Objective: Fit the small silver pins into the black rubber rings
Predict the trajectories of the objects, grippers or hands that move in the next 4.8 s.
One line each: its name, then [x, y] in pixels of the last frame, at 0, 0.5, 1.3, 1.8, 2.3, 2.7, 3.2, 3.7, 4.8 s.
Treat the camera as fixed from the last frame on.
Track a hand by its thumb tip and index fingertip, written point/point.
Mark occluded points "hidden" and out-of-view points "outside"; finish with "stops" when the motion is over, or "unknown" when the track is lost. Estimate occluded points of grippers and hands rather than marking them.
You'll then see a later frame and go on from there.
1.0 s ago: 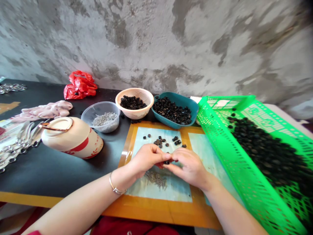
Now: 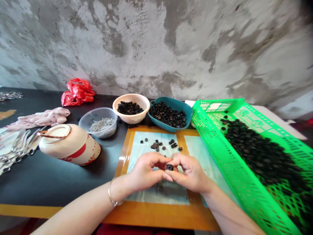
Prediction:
black rubber ring: [169, 168] [169, 166] [187, 161] [212, 142] hidden hidden hidden hidden hidden
black rubber ring: hidden hidden hidden hidden [153, 147] [153, 148] [153, 149] [151, 149] [163, 154]
left hand: [176, 179]/[176, 165] [175, 176]/[173, 163] [166, 158]/[166, 155] [157, 143]/[156, 141] [151, 147]/[152, 143] [153, 150]/[154, 148] [152, 150]/[156, 149] [151, 150]/[157, 148] [164, 154]/[162, 156]
right hand: [167, 172]/[172, 172] [168, 171]/[169, 168] [189, 163]/[187, 166] [223, 141]/[206, 144] [169, 157]/[168, 158] [163, 166]/[161, 165] [162, 165]/[161, 168] [164, 158]/[160, 158] [165, 151]/[166, 154]

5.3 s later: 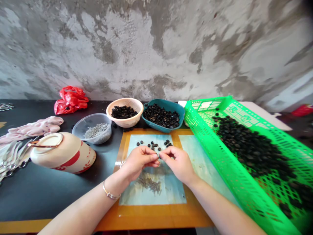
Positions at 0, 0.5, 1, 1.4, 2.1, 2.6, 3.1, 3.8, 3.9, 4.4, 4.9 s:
black rubber ring: hidden hidden hidden hidden [158, 154] [158, 154] [157, 155] [157, 161] [157, 162] hidden hidden
black rubber ring: [175, 148] [175, 148] [176, 148] [168, 147] [163, 155] [163, 154] [162, 156] [160, 159] [161, 160] [160, 162] [161, 162]
left hand: [160, 156]/[155, 156] [160, 160]/[154, 158] [161, 156]/[156, 151] [159, 154]/[156, 150] [159, 158]/[157, 154] [160, 157]/[157, 154] [160, 158]/[157, 154] [159, 156]/[157, 158] [159, 156]/[157, 160] [159, 156]/[157, 162] [159, 158]/[161, 162]
right hand: [161, 154]/[161, 158] [159, 156]/[160, 161] [174, 148]/[176, 143] [171, 149]/[169, 148] [163, 158]/[162, 153] [163, 158]/[162, 153] [163, 159]/[162, 155] [160, 163]/[159, 156] [160, 164]/[159, 157] [161, 164]/[159, 159] [162, 165]/[163, 162]

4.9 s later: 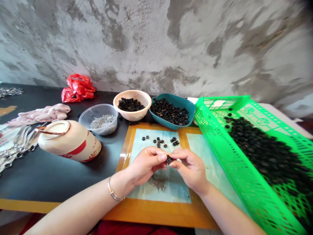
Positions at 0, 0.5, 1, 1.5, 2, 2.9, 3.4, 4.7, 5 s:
left hand: [169, 156]/[170, 160] [168, 158]/[168, 162] [167, 160]/[165, 162] [166, 162]/[165, 166] [174, 167]/[173, 152] [175, 171]/[173, 161] [174, 167]/[173, 154] [172, 163]/[172, 159] [179, 177]/[174, 162]
right hand: [171, 163]/[172, 160] [169, 166]/[164, 152] [170, 167]/[164, 156] [170, 169]/[164, 161] [169, 164]/[168, 159] [170, 163]/[167, 164] [172, 164]/[167, 160] [170, 168]/[169, 163] [169, 168]/[170, 164]

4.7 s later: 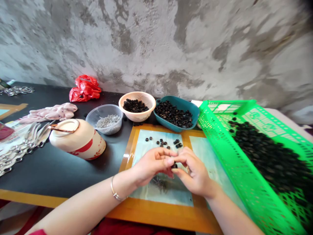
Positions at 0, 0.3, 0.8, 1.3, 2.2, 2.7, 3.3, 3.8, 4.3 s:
black rubber ring: hidden hidden hidden hidden [158, 143] [156, 150] [156, 150] [163, 149] [168, 153]
small silver pin: hidden hidden hidden hidden hidden hidden [161, 180] [164, 165] [170, 153]
left hand: [176, 164]/[176, 160] [182, 178]/[178, 164] [181, 174]/[177, 163] [175, 161]/[173, 164] [158, 147]/[157, 144] [157, 151]/[160, 152] [157, 152]/[162, 152] [163, 153]/[165, 151] [169, 160]/[166, 151]
right hand: [174, 169]/[172, 165] [173, 169]/[174, 166] [173, 167]/[172, 165] [173, 166]/[171, 155] [280, 139]/[240, 129] [174, 153]/[173, 153] [163, 181]/[163, 182] [170, 167]/[166, 167] [170, 152]/[172, 155]

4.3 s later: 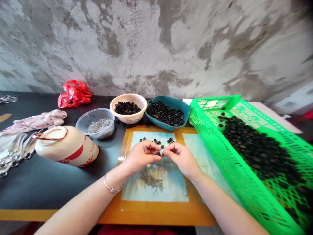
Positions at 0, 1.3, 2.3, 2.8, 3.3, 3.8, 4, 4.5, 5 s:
black rubber ring: [161, 152] [156, 147] [159, 148] [159, 149] [163, 146] [164, 156] [163, 154] stops
black rubber ring: hidden [174, 143] [175, 142] [174, 144] [168, 146] [165, 152] [167, 149] [167, 152] [166, 154]
left hand: [162, 159]/[159, 150] [158, 146]/[156, 145] [159, 148]/[158, 146] [158, 149]/[159, 146] [161, 154]/[163, 148] [165, 157]/[166, 153] [163, 155]/[163, 150] stops
right hand: [163, 151]/[165, 154] [175, 145]/[171, 140] [174, 145]/[173, 144] [174, 147]/[176, 148] [168, 150]/[167, 145] [167, 151]/[161, 147] [167, 152]/[165, 145] [167, 155]/[165, 148] [163, 156]/[165, 153]

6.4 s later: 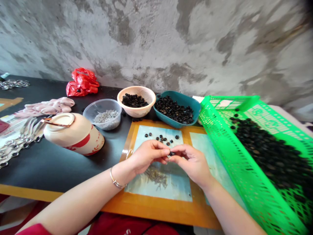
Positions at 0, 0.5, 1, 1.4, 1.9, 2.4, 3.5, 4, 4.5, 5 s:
left hand: [172, 152]/[171, 152] [171, 150]/[169, 152] [172, 151]/[170, 152] [172, 153]/[170, 154] [172, 154]/[168, 158] [174, 156]/[172, 154] [180, 170]/[178, 154] [158, 138]/[158, 131] [161, 148]/[164, 147] [161, 148]/[165, 145]
right hand: [168, 157]/[170, 153] [169, 157]/[168, 151] [171, 157]/[171, 153] [169, 158]/[171, 152] [169, 163]/[166, 151] [171, 163]/[169, 155] [173, 162]/[172, 157] [294, 134]/[257, 123] [167, 176]/[164, 176] [167, 174]/[167, 176]

